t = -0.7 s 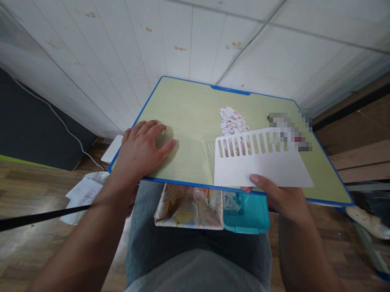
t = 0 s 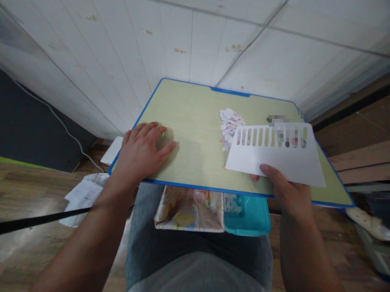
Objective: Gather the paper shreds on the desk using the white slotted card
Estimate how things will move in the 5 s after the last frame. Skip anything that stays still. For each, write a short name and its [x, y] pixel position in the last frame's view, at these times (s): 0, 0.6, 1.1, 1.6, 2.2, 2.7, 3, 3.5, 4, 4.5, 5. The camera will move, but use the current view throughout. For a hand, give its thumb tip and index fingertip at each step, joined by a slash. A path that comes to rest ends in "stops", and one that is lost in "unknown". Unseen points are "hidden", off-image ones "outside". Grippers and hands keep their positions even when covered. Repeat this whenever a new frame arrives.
white slotted card: [274, 153] [270, 154] [265, 158] [293, 148] [276, 143] [267, 146] [262, 151] [257, 155] [279, 141] [278, 143] [272, 145]
small white paper shred: hidden hidden hidden [234, 151] [223, 158] [219, 168] [217, 180] hidden hidden hidden hidden
right hand: [261, 164]/[263, 175] [256, 170]/[264, 178] [252, 175]/[261, 170] [270, 154]/[274, 159] [259, 153]/[259, 169] [252, 160]/[257, 175] [249, 164]/[256, 174] [247, 168]/[253, 180] [260, 151]/[259, 165] [257, 149]/[259, 165] [256, 154]/[259, 171]

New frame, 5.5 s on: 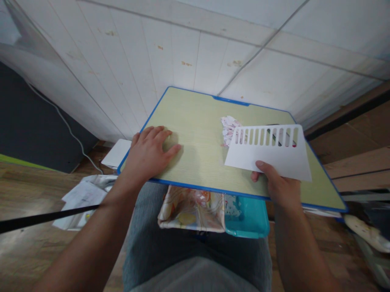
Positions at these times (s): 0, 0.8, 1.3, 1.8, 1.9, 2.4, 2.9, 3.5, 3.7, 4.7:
white slotted card: [268, 152] [258, 158] [257, 158] [274, 151] [271, 151] [265, 153] [262, 156] [261, 156] [268, 149] [257, 156]
right hand: [256, 162]/[262, 180] [246, 170]/[256, 184] [245, 171]/[254, 182] [260, 159]/[264, 171] [258, 160]/[263, 175] [254, 165]/[263, 181] [251, 167]/[259, 179] [250, 165]/[256, 180] [255, 155]/[253, 171] [246, 169]/[252, 182]

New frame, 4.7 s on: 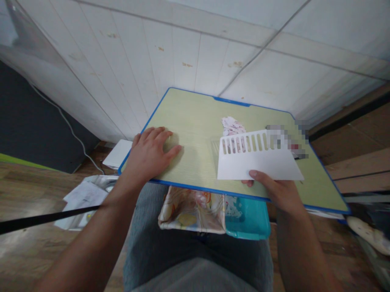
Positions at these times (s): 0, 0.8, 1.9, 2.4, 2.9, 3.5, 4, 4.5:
white slotted card: [258, 157] [278, 150] [291, 155] [288, 164] [278, 164] [263, 171] [277, 143] [266, 137]
left hand: [177, 146]/[174, 136] [177, 146]/[174, 136] [172, 142]/[169, 134] [196, 123]/[192, 116] [204, 121]/[204, 115] [202, 121]/[199, 113] stops
right hand: [247, 170]/[253, 183] [266, 162]/[275, 161] [274, 160]/[271, 163] [273, 170]/[273, 183] [259, 172]/[263, 187] [246, 181]/[253, 198] [257, 152]/[257, 159] [248, 149]/[249, 155]

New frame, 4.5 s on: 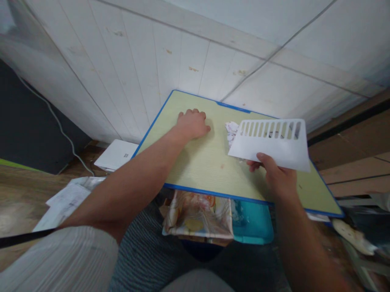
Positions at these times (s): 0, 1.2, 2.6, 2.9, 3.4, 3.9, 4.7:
white slotted card: [271, 143] [256, 162] [274, 146] [278, 152] [273, 151] [274, 151] [268, 151]
right hand: [254, 154]/[254, 160] [248, 177]/[254, 177] [255, 154]/[253, 160] [261, 161]/[260, 166] [257, 160]/[257, 165] [258, 160]/[255, 167] [253, 160]/[250, 170]

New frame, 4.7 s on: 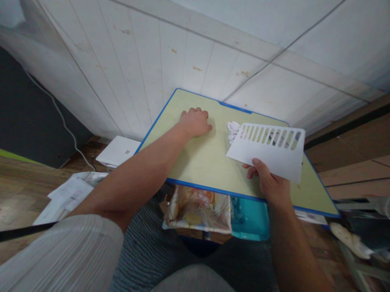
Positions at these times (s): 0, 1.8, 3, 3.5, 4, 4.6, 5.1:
white slotted card: [268, 150] [269, 152] [264, 154] hidden hidden [257, 162] [276, 151]
right hand: [253, 159]/[249, 169] [262, 160]/[264, 160] [254, 166]/[257, 173] unknown

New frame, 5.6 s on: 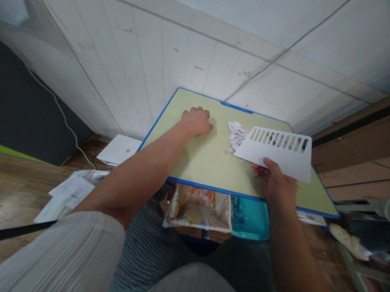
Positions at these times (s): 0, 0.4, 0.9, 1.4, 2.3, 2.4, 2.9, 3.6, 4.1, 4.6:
white slotted card: [276, 152] [271, 148] [262, 155] [259, 158] [261, 158] [273, 153] [279, 151] [273, 153] [274, 152] [268, 154]
right hand: [262, 158]/[265, 159] [253, 156]/[251, 162] [254, 166]/[259, 173] [252, 169]/[258, 170] [253, 169]/[258, 172] [261, 162]/[266, 163] [263, 157]/[265, 161] [260, 160]/[265, 165] [261, 159]/[265, 159] [257, 163]/[262, 171]

